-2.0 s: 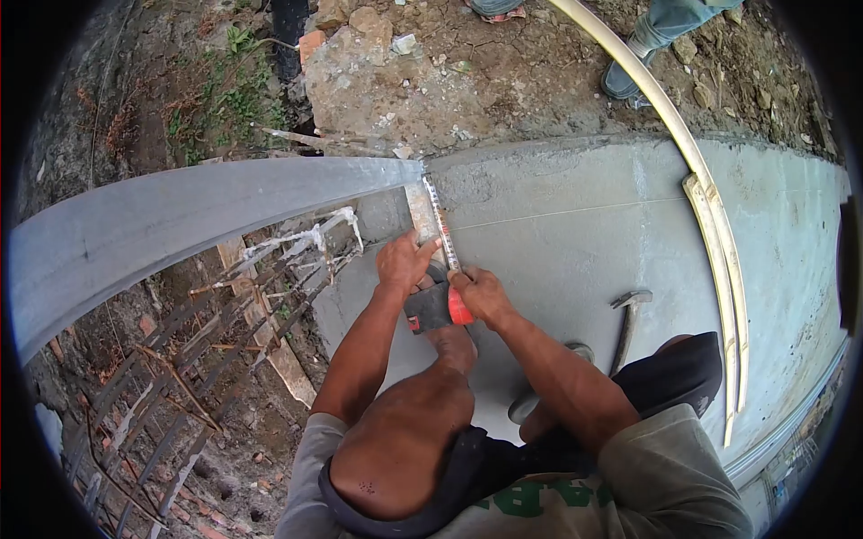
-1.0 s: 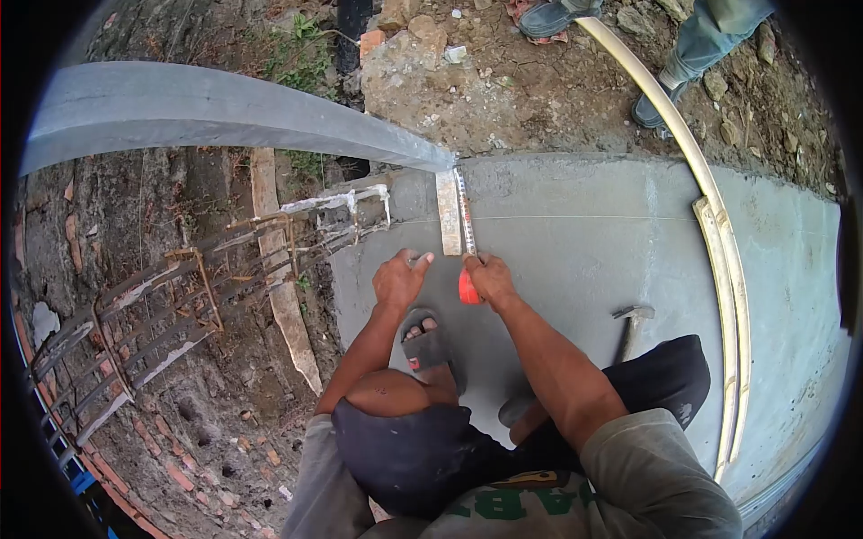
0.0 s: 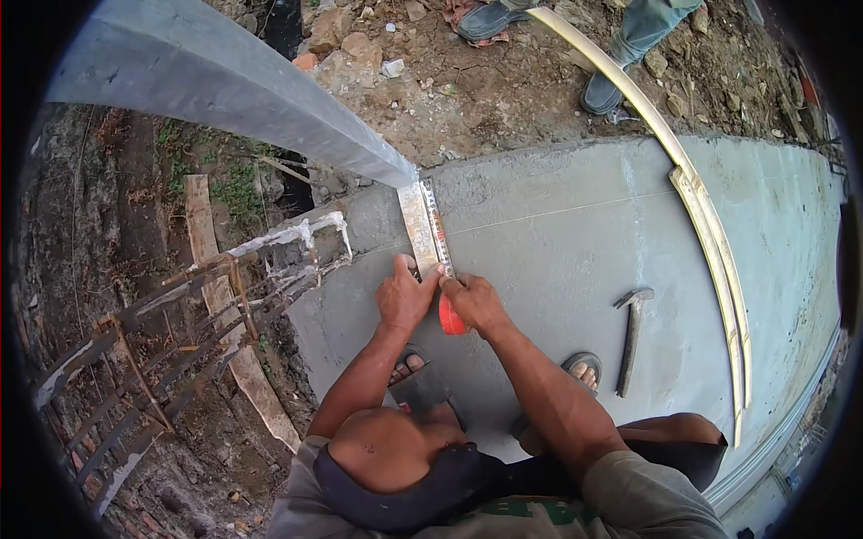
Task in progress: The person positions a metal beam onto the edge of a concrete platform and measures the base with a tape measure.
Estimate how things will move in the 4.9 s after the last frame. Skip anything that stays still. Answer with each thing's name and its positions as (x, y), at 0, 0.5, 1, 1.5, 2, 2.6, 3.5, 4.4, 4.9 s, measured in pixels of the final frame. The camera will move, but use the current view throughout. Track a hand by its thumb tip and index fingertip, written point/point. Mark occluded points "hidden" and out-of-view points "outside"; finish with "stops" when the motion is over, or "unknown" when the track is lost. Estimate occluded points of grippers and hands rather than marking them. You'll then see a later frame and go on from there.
long gray metal beam with a short base: (270, 97) (285, 86) (285, 81) (286, 77) (285, 81) (282, 76) (304, 82) (299, 73) (307, 77)
left hand: (441, 269)/(409, 267) (439, 269)/(411, 268) (439, 269)/(409, 260) (439, 268)/(409, 264) (438, 282)/(413, 278) (435, 284)/(406, 244) (435, 277)/(419, 239) (438, 257)/(411, 258) (439, 259)/(414, 260)

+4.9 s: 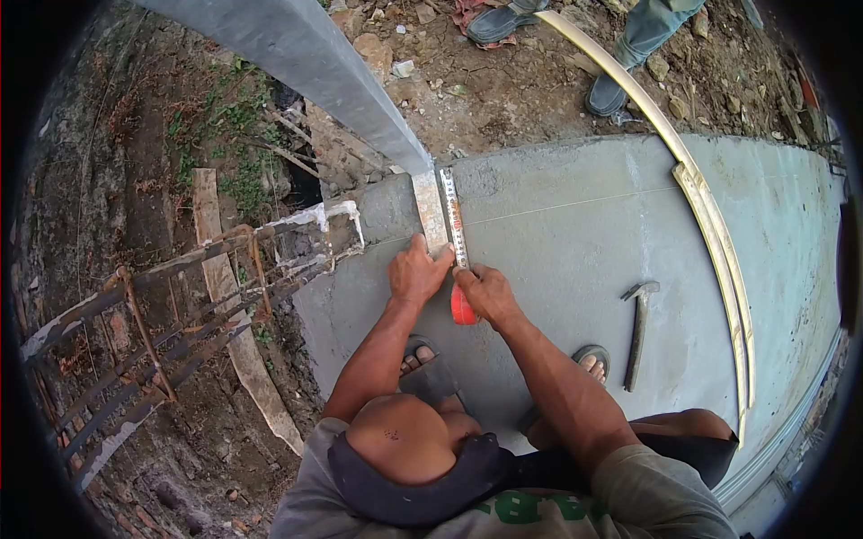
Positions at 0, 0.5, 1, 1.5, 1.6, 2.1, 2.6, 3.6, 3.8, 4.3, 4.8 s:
long gray metal beam with a short base: (326, 67) (338, 73) (344, 75) (343, 77) (342, 77) (328, 74) (331, 73) (339, 78) (338, 77) (325, 77) (328, 79)
left hand: (451, 249)/(425, 250) (444, 248)/(425, 253) (445, 248)/(425, 255) (454, 254)/(424, 254) (453, 257)/(424, 254) (443, 262)/(417, 246) (427, 179)/(405, 157) (424, 179)/(408, 162) stops

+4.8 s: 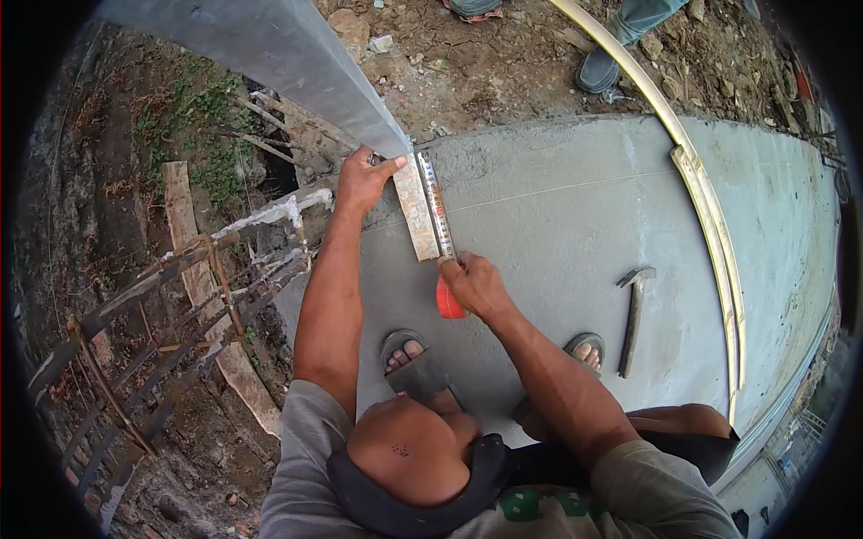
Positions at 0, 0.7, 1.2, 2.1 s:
long gray metal beam with a short base: (297, 57) (306, 59) (316, 62) (302, 58)

